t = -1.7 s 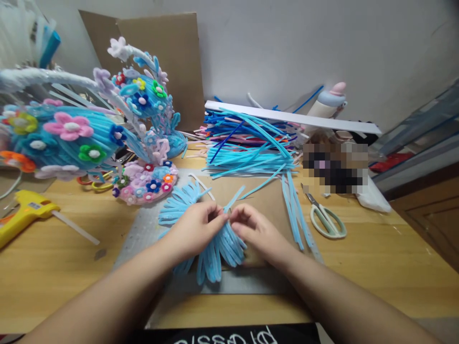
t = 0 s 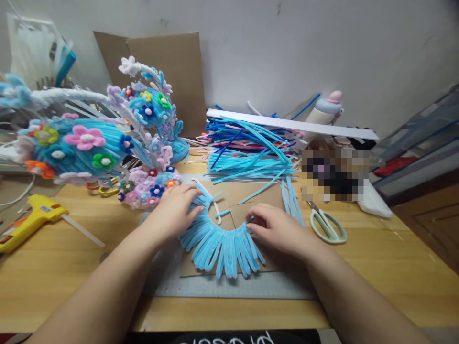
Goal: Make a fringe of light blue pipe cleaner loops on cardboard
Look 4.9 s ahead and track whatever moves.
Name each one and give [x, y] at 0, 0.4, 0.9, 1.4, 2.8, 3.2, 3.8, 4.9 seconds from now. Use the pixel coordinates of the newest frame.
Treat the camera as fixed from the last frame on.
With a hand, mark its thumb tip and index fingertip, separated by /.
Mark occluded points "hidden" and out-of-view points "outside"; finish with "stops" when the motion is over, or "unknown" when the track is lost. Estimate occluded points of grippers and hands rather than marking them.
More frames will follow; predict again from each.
light blue pipe cleaner loop fringe: [212, 241] [210, 238] [211, 241] [211, 241] [186, 249] [184, 252] [198, 248] [186, 232]
single light blue pipe cleaner: [259, 192] [259, 192] [259, 192] [259, 192] [260, 197] [263, 178] [268, 235] [260, 128]
left hand: [202, 206]/[204, 196] [228, 275]/[236, 261] [233, 267]/[235, 268] [233, 239]/[230, 243] [227, 233]/[228, 237] [227, 222]/[228, 220] [221, 217]/[224, 212] [228, 244]/[239, 243]
right hand: [248, 226]/[247, 225] [240, 245]/[235, 236] [240, 245]/[236, 237] [259, 219]/[254, 216] [219, 220]/[223, 220] [252, 169]/[248, 165] [241, 223]/[241, 227] [240, 114]/[236, 116]

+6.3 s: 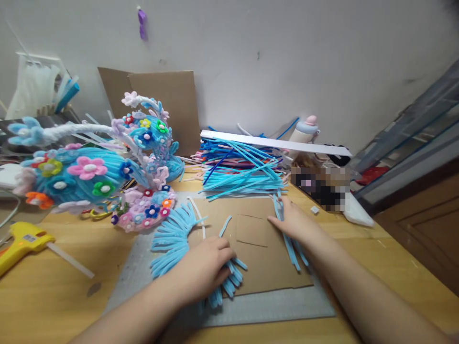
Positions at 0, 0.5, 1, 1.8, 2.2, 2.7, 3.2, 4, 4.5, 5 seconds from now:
small bunch of light blue pipe cleaners: [288, 234] [347, 217] [300, 221] [246, 226] stops
handful of light blue pipe cleaners: hidden hidden hidden [243, 188] [242, 189] [243, 180] [244, 179] [244, 186] [254, 156] [295, 103]
right hand: [272, 214]/[278, 201] [312, 189]/[302, 191] unknown

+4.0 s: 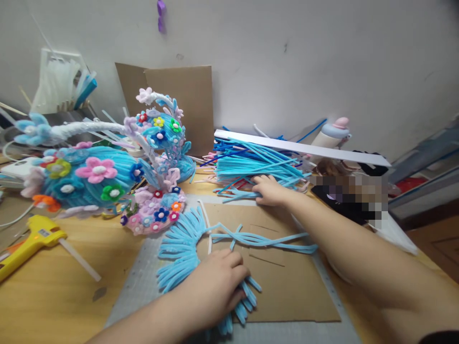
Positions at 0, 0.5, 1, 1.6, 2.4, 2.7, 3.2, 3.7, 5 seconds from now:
small bunch of light blue pipe cleaners: [261, 241] [261, 241] [261, 241] [261, 241] [261, 241] [261, 241] [261, 241] [278, 252] [312, 249]
handful of light blue pipe cleaners: [260, 192] [275, 161] [338, 101] [426, 135] [259, 172] [259, 183] [273, 219] [297, 251] [310, 245]
left hand: [244, 295]/[253, 282] [243, 296]/[253, 280] [244, 295]/[253, 281] [244, 293]/[254, 282] [243, 296]/[253, 281] [244, 296]/[254, 281] [242, 297]/[254, 283] [240, 294]/[251, 283] [233, 275]/[240, 277]
right hand: [257, 200]/[253, 197] [272, 163]/[272, 166] [322, 110]/[318, 110] [385, 120]/[372, 115] [254, 178]/[245, 170] [254, 190]/[245, 181] [276, 225]/[267, 224] [296, 258]/[288, 253] [296, 246]/[291, 233]

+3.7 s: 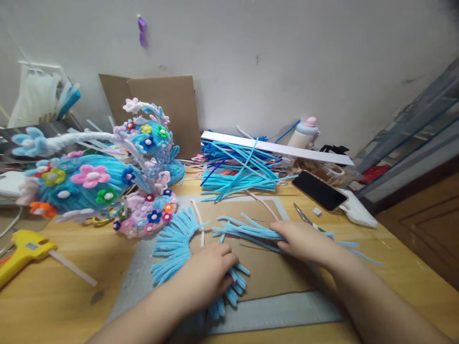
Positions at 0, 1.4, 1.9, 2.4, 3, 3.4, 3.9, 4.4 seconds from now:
light blue pipe cleaner loop fringe: [185, 259] [189, 266] [189, 267] [189, 268] [188, 268] [188, 268] [188, 267] [193, 270]
small bunch of light blue pipe cleaners: [264, 239] [291, 231] [297, 240] [297, 240] [290, 239] [306, 230] [290, 237] [299, 244]
handful of light blue pipe cleaners: [280, 235] [290, 229] [316, 226] [314, 236] [290, 235] [306, 228] [292, 235] [301, 244]
left hand: [231, 277]/[241, 267] [225, 263]/[231, 264] [229, 260]/[235, 266] [230, 262]/[236, 268] unknown
right hand: [279, 242]/[272, 238] [279, 232]/[275, 221] [325, 187]/[324, 191] [328, 178]/[327, 180] [286, 246]/[290, 234] [310, 239]/[306, 240] [311, 223]/[300, 213] [254, 254]/[243, 239]

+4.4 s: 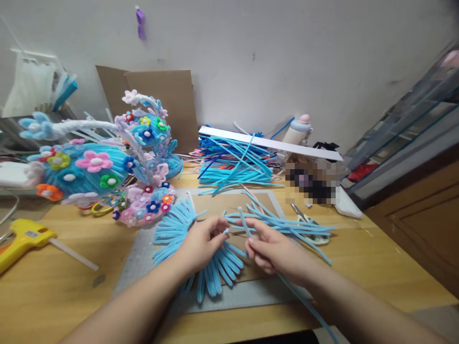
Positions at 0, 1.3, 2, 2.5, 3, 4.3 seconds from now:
long light blue pipe cleaner: [281, 275] [282, 281] [281, 285] [275, 279] [275, 277] [266, 280]
left hand: [229, 235]/[230, 231] [230, 229]/[222, 226] [226, 231]/[225, 234] [225, 242]/[229, 236] [220, 237]/[231, 235] [228, 248]/[226, 250]
right hand: [247, 237]/[237, 225] [229, 229]/[223, 232] [226, 228]/[231, 239] [227, 224]/[235, 237] [226, 231]/[232, 241] [233, 248]/[235, 257]

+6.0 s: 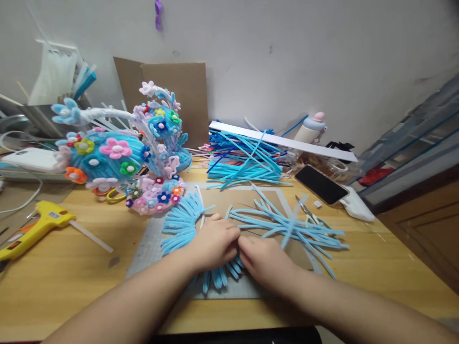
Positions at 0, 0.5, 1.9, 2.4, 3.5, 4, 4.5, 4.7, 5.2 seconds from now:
light blue pipe cleaner loop fringe: [195, 247] [195, 246] [196, 248] [195, 246] [213, 241] [220, 258] [204, 259] stops
long light blue pipe cleaner: [285, 239] [283, 286] [282, 293] [298, 271] [270, 249] hidden hidden hidden [415, 337]
long light blue pipe cleaner: hidden hidden hidden hidden hidden [353, 195] outside outside outside
left hand: [235, 245]/[235, 245] [239, 244]/[241, 245] [239, 246]/[237, 249] [235, 241]/[234, 243] [229, 277]/[259, 276] unknown
right hand: [241, 252]/[244, 255] [245, 245]/[247, 249] [245, 247]/[249, 254] [247, 250]/[248, 257] [267, 247]/[259, 248] [366, 168]/[368, 168] outside outside/[434, 310] [410, 336]/[397, 336]

